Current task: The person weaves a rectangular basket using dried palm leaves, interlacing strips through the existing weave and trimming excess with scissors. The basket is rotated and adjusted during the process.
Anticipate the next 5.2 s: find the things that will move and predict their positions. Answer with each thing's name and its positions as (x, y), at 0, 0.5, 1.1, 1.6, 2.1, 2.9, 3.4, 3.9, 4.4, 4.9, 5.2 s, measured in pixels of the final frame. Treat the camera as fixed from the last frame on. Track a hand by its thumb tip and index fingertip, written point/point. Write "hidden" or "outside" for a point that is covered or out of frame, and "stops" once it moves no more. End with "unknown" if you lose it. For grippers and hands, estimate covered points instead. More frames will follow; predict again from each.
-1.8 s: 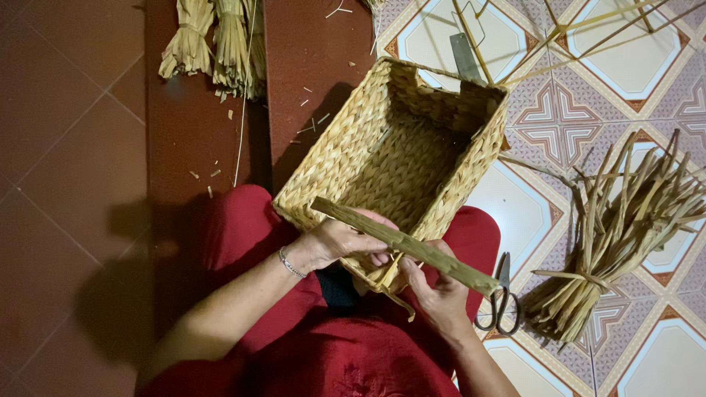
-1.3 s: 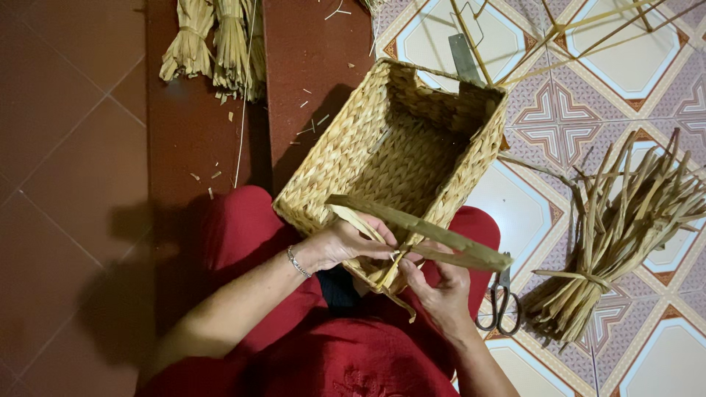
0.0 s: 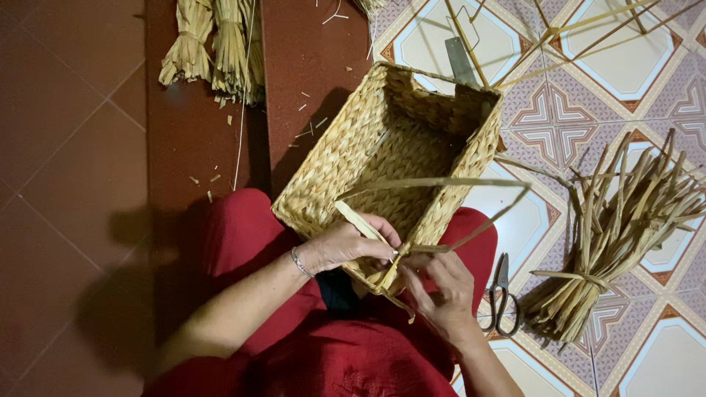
long dried palm leaf strip: (441, 182) (403, 267) (473, 322) (462, 329) (475, 321) (469, 320) (468, 325) (472, 326) (441, 326) (409, 291) (358, 258)
left hand: (391, 253)/(395, 248) (396, 255)/(395, 246) (399, 262)/(400, 251) (402, 255)/(393, 256) (401, 256)/(392, 254) (395, 262)/(401, 253) (404, 271)/(408, 260) (406, 266)/(409, 259) (399, 294)/(400, 278) (371, 249)/(373, 246) (321, 215)/(342, 227)
right hand: (406, 271)/(411, 265) (503, 329)/(504, 321) (543, 366)/(562, 378) (529, 358)/(548, 351) (413, 281)/(418, 280) (415, 296)/(419, 306) (417, 291)/(425, 304) (418, 290)/(429, 302) (437, 307)/(433, 314) (403, 265)/(391, 241) (396, 260)/(388, 256)

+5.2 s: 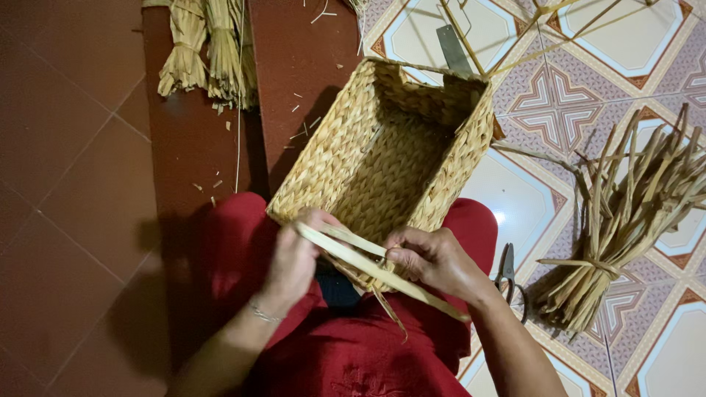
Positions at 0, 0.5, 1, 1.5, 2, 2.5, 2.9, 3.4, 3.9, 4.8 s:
long dried palm leaf strip: (353, 257) (275, 202) (294, 205) (289, 195) (410, 238) (411, 241) (417, 246) (422, 235) (416, 240) (408, 285)
left hand: (314, 215)/(335, 226) (205, 165)/(209, 149) (213, 181)/(200, 150) (227, 175)/(243, 185) (378, 258)/(376, 251) (375, 266)/(382, 258) (379, 265)/(382, 263) (383, 268)/(383, 258) (382, 259)/(387, 255) (390, 271)/(390, 252)
right hand: (391, 257)/(383, 253) (398, 265)/(387, 241) (403, 266)/(402, 264) (393, 267)/(405, 266) (404, 269)/(403, 263) (404, 271)/(403, 262) (404, 272)/(403, 265) (402, 273)/(406, 267) (398, 280)/(397, 268) (510, 354)/(512, 354)

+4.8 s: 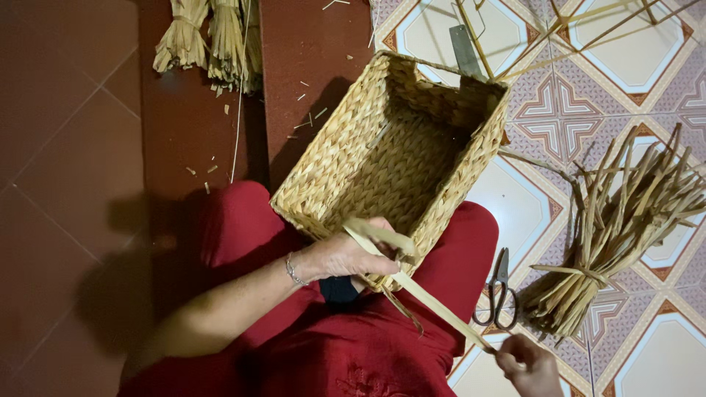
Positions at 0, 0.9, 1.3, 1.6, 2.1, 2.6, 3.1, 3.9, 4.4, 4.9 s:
long dried palm leaf strip: (408, 283) (440, 309) (459, 324) (458, 327) (460, 334) (431, 330) (410, 332) (283, 197) (273, 185) (333, 208)
left hand: (396, 271)/(396, 251) (401, 270)/(389, 265) (387, 273)/(384, 274) (390, 274)/(387, 275) (396, 276)/(404, 268) (406, 291)/(398, 268) (386, 270)/(386, 261) (220, 147)/(226, 137) (213, 170)/(205, 137) (284, 189)/(308, 198)
right hand: (502, 355)/(504, 355) (454, 309)/(450, 295) (403, 295)/(420, 305) (409, 306)/(416, 319) (408, 302)/(407, 313) (435, 316)/(426, 321) (398, 266)/(385, 243) (406, 268)/(402, 233) (399, 272)/(420, 251) (400, 275)/(417, 262)

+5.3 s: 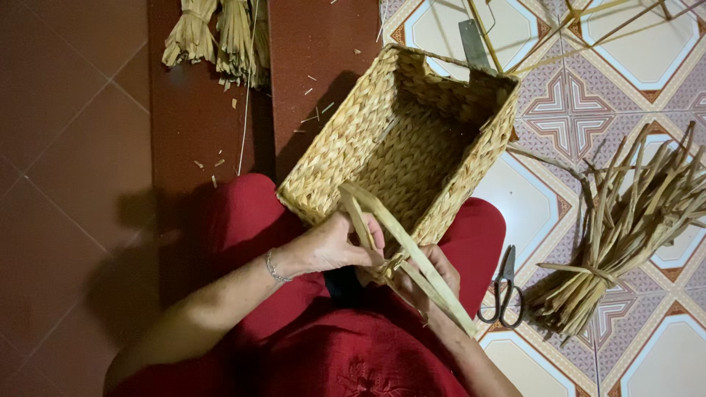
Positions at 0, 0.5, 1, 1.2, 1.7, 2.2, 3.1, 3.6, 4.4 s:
long dried palm leaf strip: (408, 245) (421, 228) (411, 247) (414, 253) (420, 277) (456, 316) (456, 315) (451, 310) (363, 348)
left hand: (379, 263)/(377, 250) (382, 262)/(382, 246) (385, 263)/(390, 244) (388, 262)/(385, 240) (388, 259)/(386, 250) (394, 265)/(389, 262) (400, 266)/(395, 255) (402, 261)/(398, 257) (376, 282)/(382, 266)
right hand: (415, 263)/(411, 262) (413, 270)/(408, 265) (401, 275)/(403, 266) (402, 273)/(407, 271) (508, 324)/(508, 330) (516, 348)/(526, 340) (410, 289)/(421, 299) (420, 298)/(419, 304) (407, 330)/(404, 336)

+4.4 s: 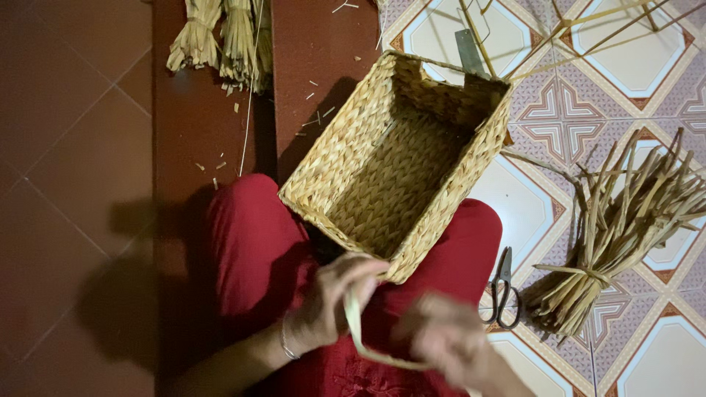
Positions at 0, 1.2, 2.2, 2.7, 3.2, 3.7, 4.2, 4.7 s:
long dried palm leaf strip: (362, 347) (316, 253) (249, 201) (305, 202) (374, 234) (375, 219) (394, 210) (371, 230)
left hand: (375, 283)/(380, 267) (266, 237)/(277, 226) (171, 171)/(154, 156) (318, 221)/(326, 220) (383, 261)/(380, 250) (385, 263)/(383, 252) (387, 262)/(391, 249) (386, 259)/(388, 247)
right hand: (405, 329)/(402, 336) (399, 282)/(402, 285) (401, 270)/(409, 284) (403, 267)/(411, 269) (403, 270)/(410, 268) (403, 272)/(410, 264) (401, 278)/(405, 263) (398, 280)/(403, 265)

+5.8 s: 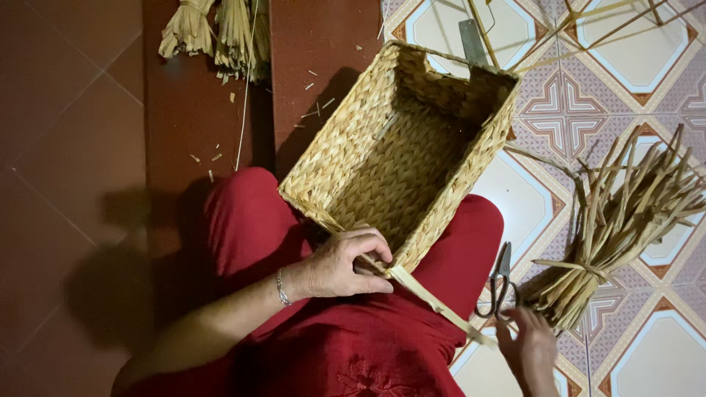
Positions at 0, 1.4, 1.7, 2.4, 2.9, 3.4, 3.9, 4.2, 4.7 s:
rectangular woven basket: (400, 154) (403, 148) (412, 140) (440, 129) (447, 129) (450, 130) (449, 127) (437, 129) (431, 130)
long dried palm leaf strip: (443, 309) (703, 346) stops
black scissors: (500, 283) (504, 269) (495, 269) (535, 336) (531, 294) (516, 281) (553, 279) (523, 276) (495, 283)
left hand: (388, 288)/(384, 261) (393, 274)/(376, 253) (424, 255)/(403, 239) (484, 234)/(480, 230) (485, 234)/(481, 227) (490, 236)/(487, 227) (483, 240)/(477, 231) (453, 242)/(449, 225) (433, 237)/(430, 225)
right hand: (500, 322)/(504, 314) (492, 280)/(513, 275) (488, 280)/(507, 277) (507, 315)/(544, 287) (480, 286)/(530, 259) (466, 274)/(511, 248) (525, 276)/(535, 255) (507, 276)/(531, 265) (494, 271)/(497, 271)

